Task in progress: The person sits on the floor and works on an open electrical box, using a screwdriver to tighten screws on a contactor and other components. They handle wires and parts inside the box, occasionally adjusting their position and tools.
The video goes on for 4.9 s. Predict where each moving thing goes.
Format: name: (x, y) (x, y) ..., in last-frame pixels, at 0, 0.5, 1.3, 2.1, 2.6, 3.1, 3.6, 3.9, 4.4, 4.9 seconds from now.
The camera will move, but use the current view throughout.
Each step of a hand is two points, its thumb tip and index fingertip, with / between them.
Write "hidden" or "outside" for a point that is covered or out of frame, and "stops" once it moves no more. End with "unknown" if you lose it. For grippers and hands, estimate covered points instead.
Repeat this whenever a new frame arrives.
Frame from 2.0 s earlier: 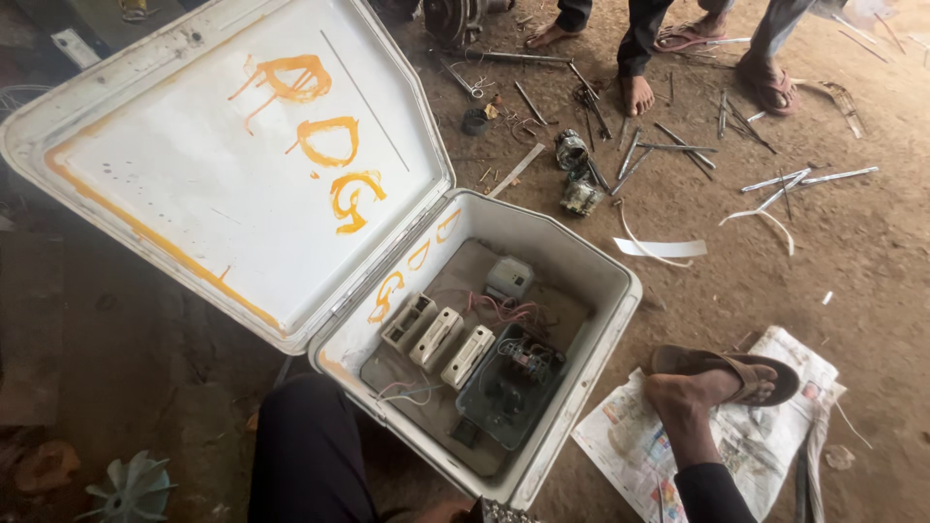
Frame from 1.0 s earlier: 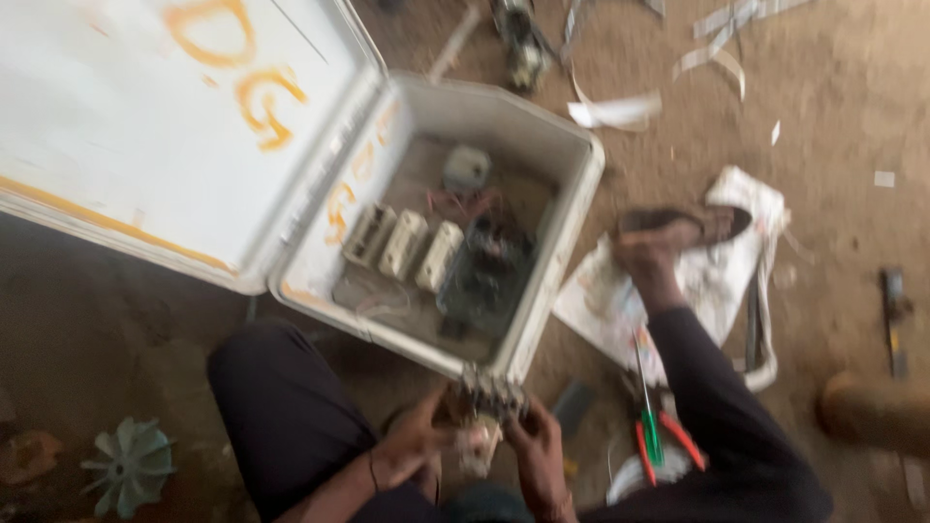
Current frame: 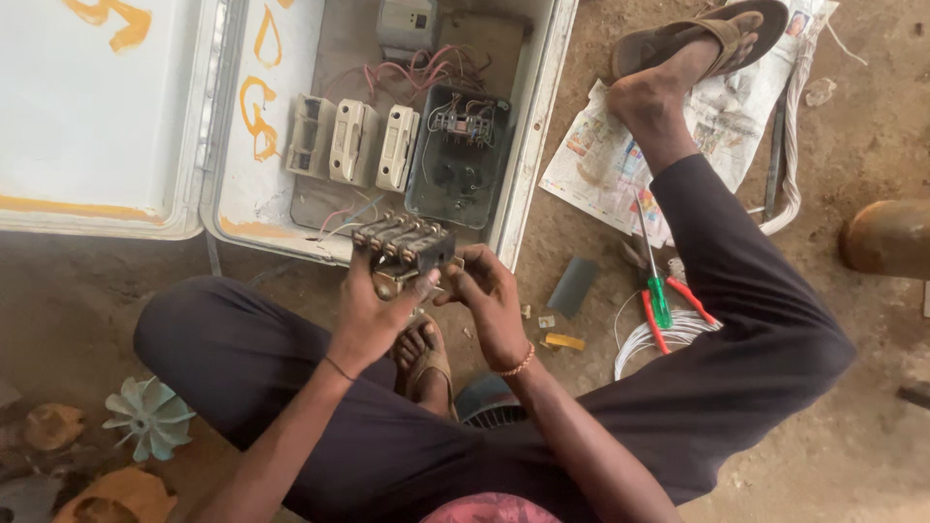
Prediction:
black contactor with brass-coloured frame: (407, 254) (395, 258) (320, 241) (324, 260) (346, 264) (372, 262) (385, 266) (361, 275) (371, 307) (358, 290)
left hand: (438, 281)/(410, 245) (424, 270)/(420, 260) (327, 249)/(344, 234) (260, 248)/(300, 220) (293, 252)/(339, 227) (328, 251)/(358, 227) (337, 266)/(360, 241) (321, 264)/(350, 244) (329, 298)/(350, 287) (359, 290)/(308, 261)
right hand: (452, 271)/(447, 259) (475, 250)/(440, 244) (472, 195)/(464, 189) (481, 208)/(475, 201) (549, 293)/(552, 296) (511, 379)/(506, 377) (502, 337)/(499, 340) (574, 227)/(579, 226) outside unknown

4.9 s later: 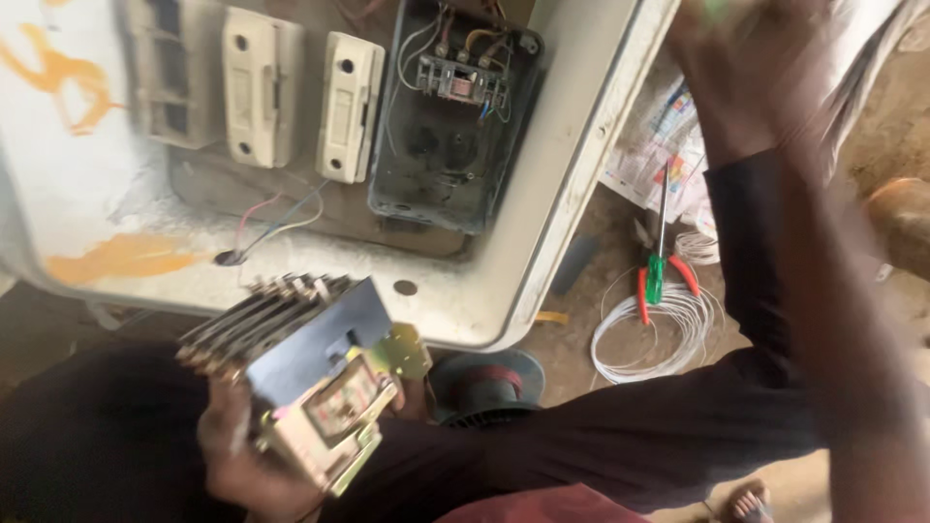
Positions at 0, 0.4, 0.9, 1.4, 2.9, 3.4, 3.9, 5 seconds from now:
black contactor with brass-coloured frame: (312, 378) (376, 408) (410, 396) (416, 389) (471, 440) (489, 434) (489, 456) (498, 464)
left hand: (316, 383)/(220, 336) (375, 436)/(321, 362) (322, 418)/(410, 342) (367, 431)/(394, 321) (416, 439)/(484, 390) outside/(506, 440) outside/(470, 444) (489, 521)/(489, 405)

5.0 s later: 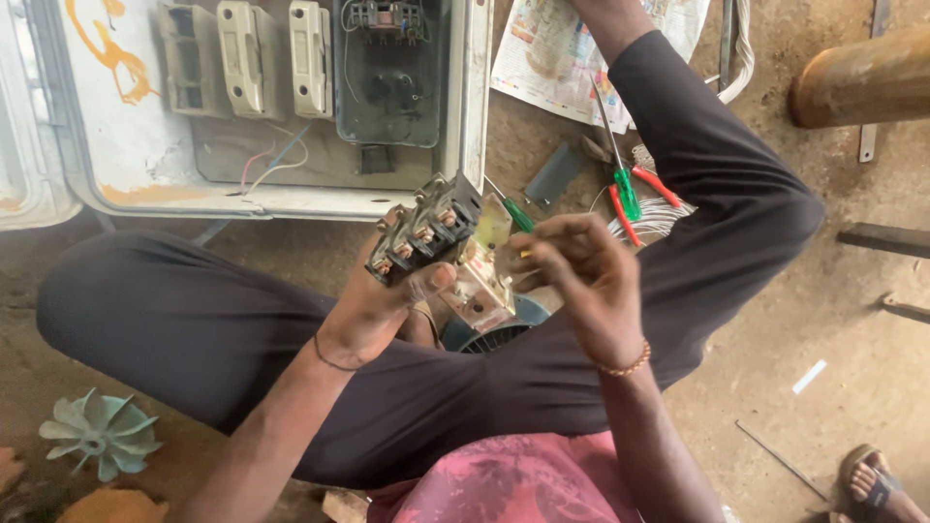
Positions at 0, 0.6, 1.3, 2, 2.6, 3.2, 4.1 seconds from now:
black contactor with brass-coloured frame: (450, 254) (420, 234) (428, 233) (454, 255) (461, 250) (489, 270) (446, 251)
left hand: (441, 278)/(442, 225) (408, 258)/(447, 229) (452, 270)/(437, 219) (488, 301)/(458, 221) (484, 295)/(449, 221) (517, 320)/(504, 250) (434, 265)/(459, 230)
right hand: (543, 252)/(545, 235) (547, 187)/(539, 179) (531, 196)/(531, 188) (507, 242)/(508, 230) (505, 238)/(508, 219) (521, 266)/(519, 239) (528, 246)/(515, 233)

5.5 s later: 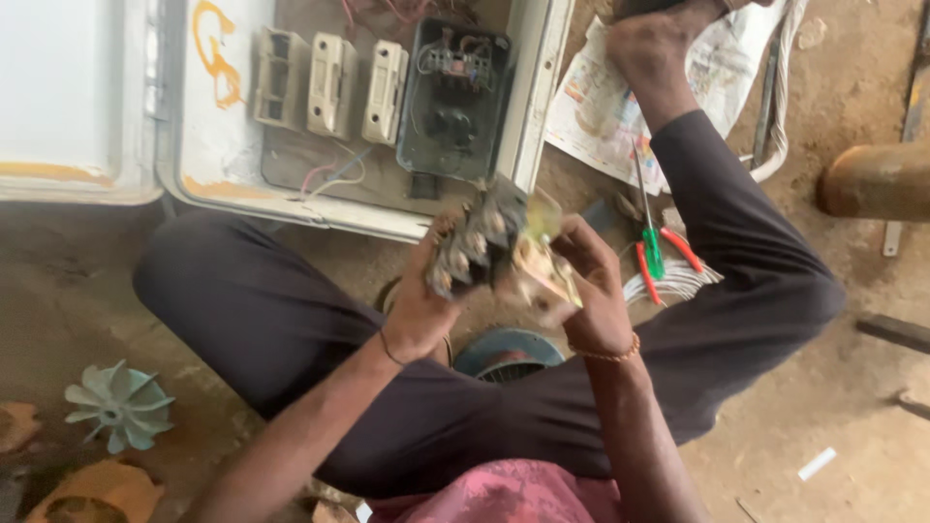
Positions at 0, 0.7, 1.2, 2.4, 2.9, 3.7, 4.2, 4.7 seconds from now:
black contactor with brass-coloured frame: (501, 254) (515, 280) (514, 275) (483, 209) (448, 188) (469, 182) (481, 185) (482, 189)
left hand: (497, 280)/(475, 215) (510, 323)/(497, 255) (514, 317)/(505, 253) (399, 228)/(458, 187) (364, 211)/(429, 170) (406, 218)/(432, 199) (420, 227)/(436, 197) (431, 238)/(443, 204)
right hand: (538, 259)/(536, 231) (557, 263)/(546, 253) (552, 266)/(552, 250) (581, 216)/(574, 211) (567, 237)/(577, 224) (499, 229)/(508, 223) (494, 237)/(505, 233) (484, 243)/(490, 229)

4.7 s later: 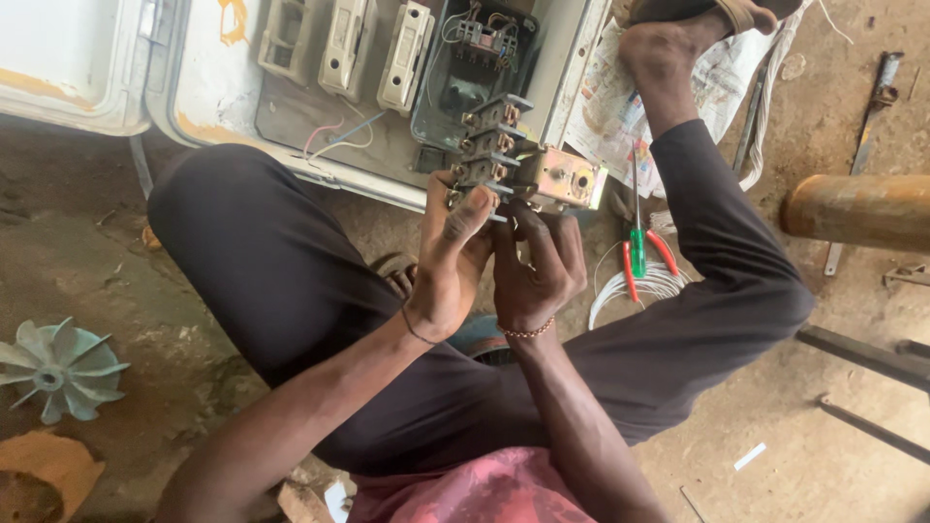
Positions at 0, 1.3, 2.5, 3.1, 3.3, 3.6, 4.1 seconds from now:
black contactor with brass-coloured frame: (520, 163) (520, 138) (486, 93) (491, 84) (485, 81) (489, 75) (538, 74)
left hand: (474, 204)/(476, 174) (464, 137)/(496, 135) (458, 46)/(485, 65) (471, 43)/(440, 47) (461, 49)/(450, 25) (433, 55)/(442, 42) (449, 91)/(447, 80)
right hand: (507, 220)/(520, 205) (567, 175)/(593, 125) (471, 117)/(514, 99) (481, 105)/(521, 99) (477, 98)/(515, 96) (482, 93)/(519, 93) (540, 87)/(582, 83)

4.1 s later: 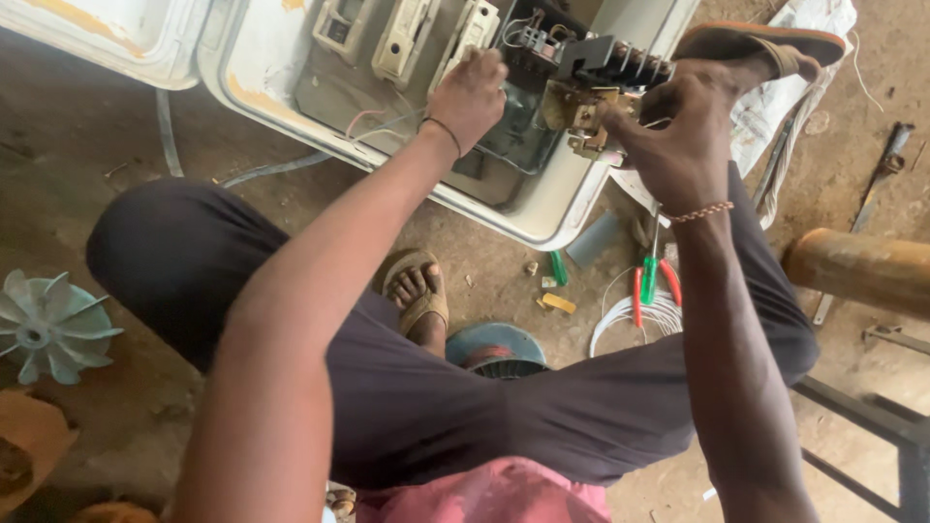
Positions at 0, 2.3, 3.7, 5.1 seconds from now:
black contactor with brass-coloured frame: (603, 94) (674, 157) (618, 152) (530, 110)
left hand: (494, 93)/(493, 82) (516, 106)/(524, 101) (523, 14)/(527, 6) unknown
right hand: (605, 109)/(644, 111) (676, 180)/(708, 180) (612, 174)/(644, 176) (518, 117)/(549, 129)

